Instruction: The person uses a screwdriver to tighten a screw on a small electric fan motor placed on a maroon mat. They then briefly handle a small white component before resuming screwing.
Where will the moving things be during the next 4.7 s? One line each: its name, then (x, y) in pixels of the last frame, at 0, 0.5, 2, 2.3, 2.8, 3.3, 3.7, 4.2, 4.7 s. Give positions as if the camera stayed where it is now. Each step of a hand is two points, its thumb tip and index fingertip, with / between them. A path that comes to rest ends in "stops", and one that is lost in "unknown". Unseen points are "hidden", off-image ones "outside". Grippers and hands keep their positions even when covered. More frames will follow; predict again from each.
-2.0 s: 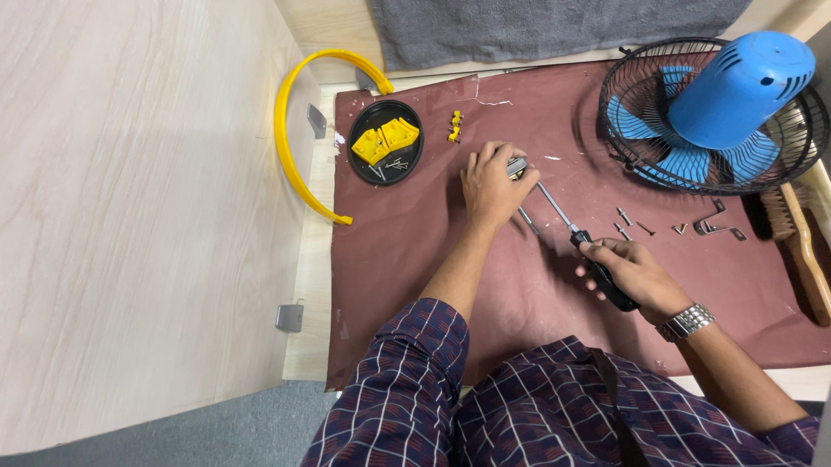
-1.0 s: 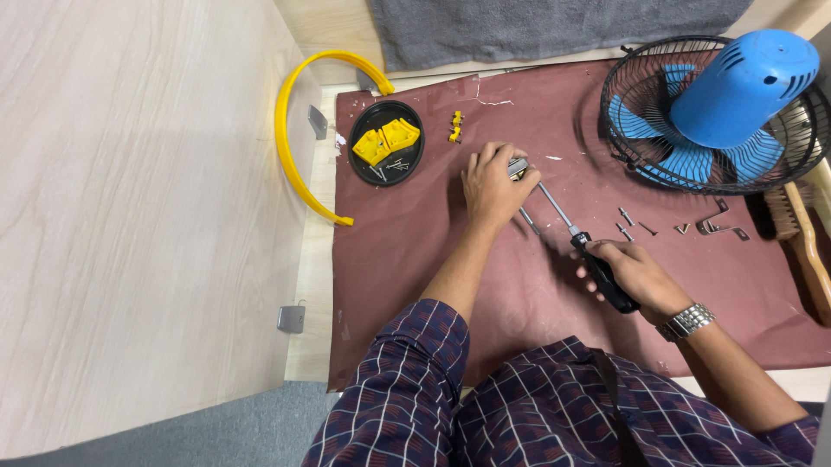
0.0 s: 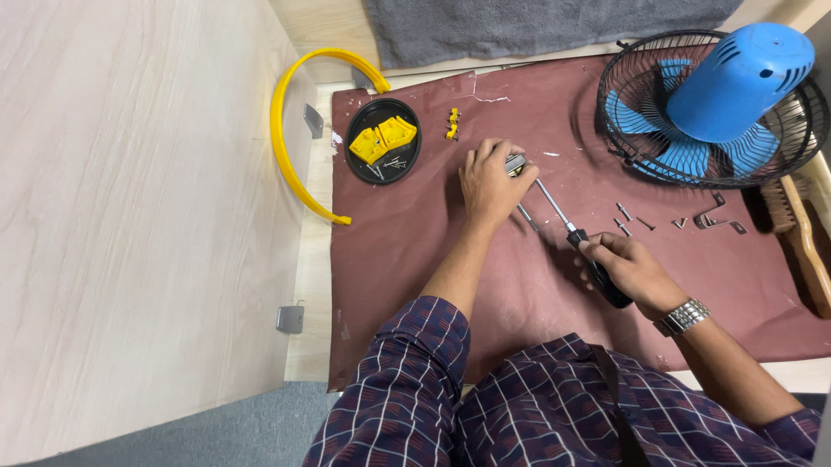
black-handled screwdriver: (578, 239) (582, 242) (604, 238) stops
metal fan motor with shaft: (514, 169) (515, 169) (511, 169) (517, 179) (519, 180) (518, 177) (527, 192) stops
small silver screw: hidden hidden hidden hidden hidden (567, 171) (599, 181) (606, 188) (594, 187)
left hand: (530, 169)/(520, 154) (531, 170)/(520, 154) (529, 168)/(516, 152) (520, 151)/(516, 153) (518, 158)/(518, 159) (520, 141)/(519, 136) (580, 161)/(578, 151) (593, 190)/(590, 174) (584, 190)/(580, 172)
right hand: (584, 247)/(579, 256) (578, 258)/(592, 250) (534, 180)/(538, 177) (533, 171)/(539, 173) (541, 182)/(544, 186) (571, 176)/(570, 182) (612, 191)/(606, 189) (627, 191)/(615, 191) (612, 187)/(601, 187)

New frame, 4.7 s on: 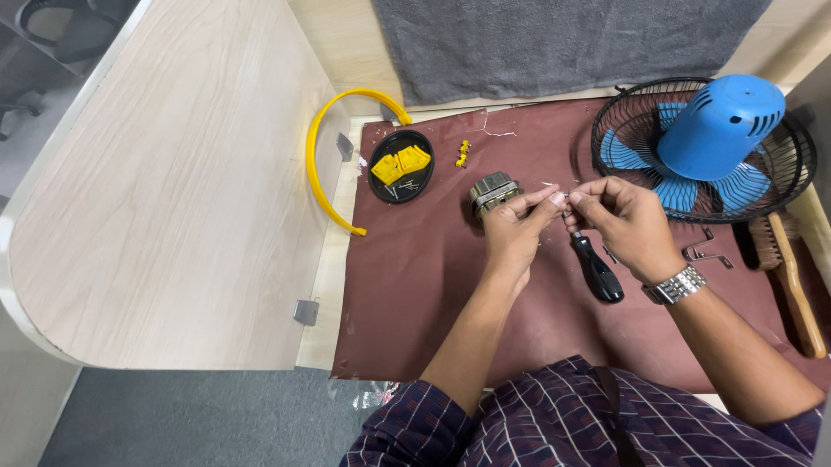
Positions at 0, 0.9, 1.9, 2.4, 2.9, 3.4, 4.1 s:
small silver screw: (566, 197) (550, 196) (576, 198) (575, 206) (582, 209) stops
left hand: (557, 200)/(556, 186) (542, 196)/(542, 184) (568, 202)/(569, 190) (570, 211)/(570, 200) (573, 211)/(572, 200) (575, 214)/(577, 201) (577, 212)/(580, 207)
right hand: (579, 196)/(572, 198) (559, 197)/(557, 200) (583, 189)/(583, 218) (584, 206)/(590, 228) (592, 207)/(592, 232) (594, 214)/(591, 219) (594, 212)/(590, 226)

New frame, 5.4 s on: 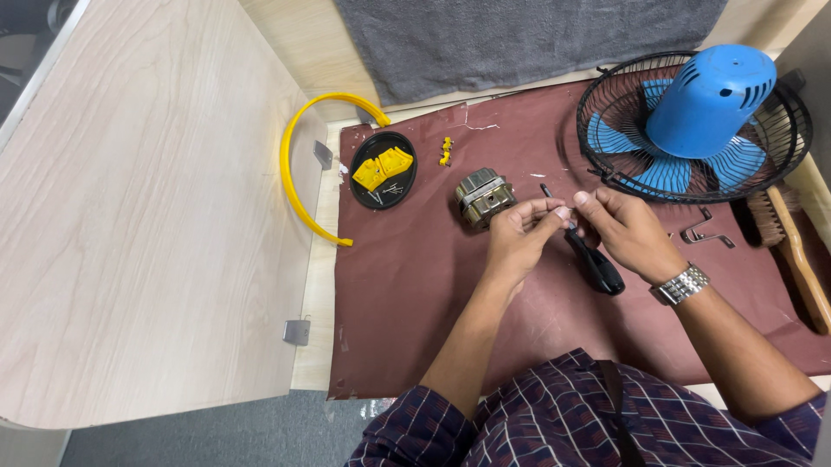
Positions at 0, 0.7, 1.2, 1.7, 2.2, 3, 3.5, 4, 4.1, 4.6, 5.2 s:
small silver screw: (571, 209) (564, 214) (566, 215) (565, 212) (566, 212) (561, 221) (573, 228) (574, 226) (577, 226) (578, 225) (571, 232)
left hand: (562, 212)/(566, 202) (557, 214)/(560, 205) (556, 217)/(561, 207) (559, 214)/(562, 205) (558, 215)/(561, 205) (554, 225)/(558, 217) (566, 229)/(569, 222) (566, 228)/(570, 221) (569, 228)/(572, 222) (572, 228)/(575, 221) (565, 234)/(571, 226)
right hand: (580, 200)/(582, 222) (573, 215)/(574, 221) (573, 213)/(574, 226) (572, 210)/(575, 227) (570, 208)/(577, 230) (568, 217)/(563, 236) (585, 226)/(579, 238) (583, 226)/(579, 231) (585, 222)/(581, 234) (585, 225)/(584, 237) (583, 230)/(577, 246)

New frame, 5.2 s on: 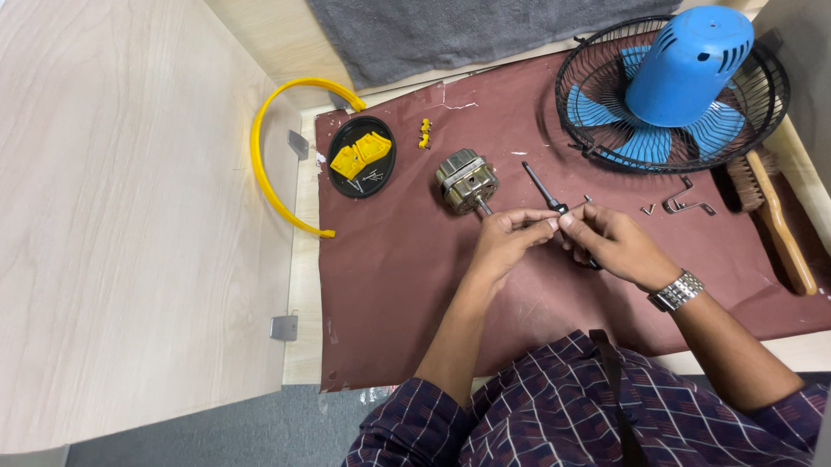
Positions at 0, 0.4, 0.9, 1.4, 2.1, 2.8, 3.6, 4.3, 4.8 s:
small silver screw: (558, 222) (559, 226) (561, 227) (558, 228) (561, 229) (558, 233) (601, 218) (599, 215) hidden
left hand: (552, 225)/(558, 215) (551, 228)/(555, 218) (552, 228)/(553, 219) (551, 226)/(554, 221) (547, 227)/(552, 222) (554, 231)/(555, 226) (513, 212)/(508, 205) (477, 209)/(437, 167) (480, 204)/(445, 165)
right hand: (570, 220)/(565, 237) (565, 230)/(561, 231) (569, 229)/(570, 231) (564, 229)/(564, 235) (562, 237)/(569, 230) (561, 239)/(566, 235) (604, 225)/(617, 221) (607, 220)/(618, 221) (563, 225)/(581, 213)

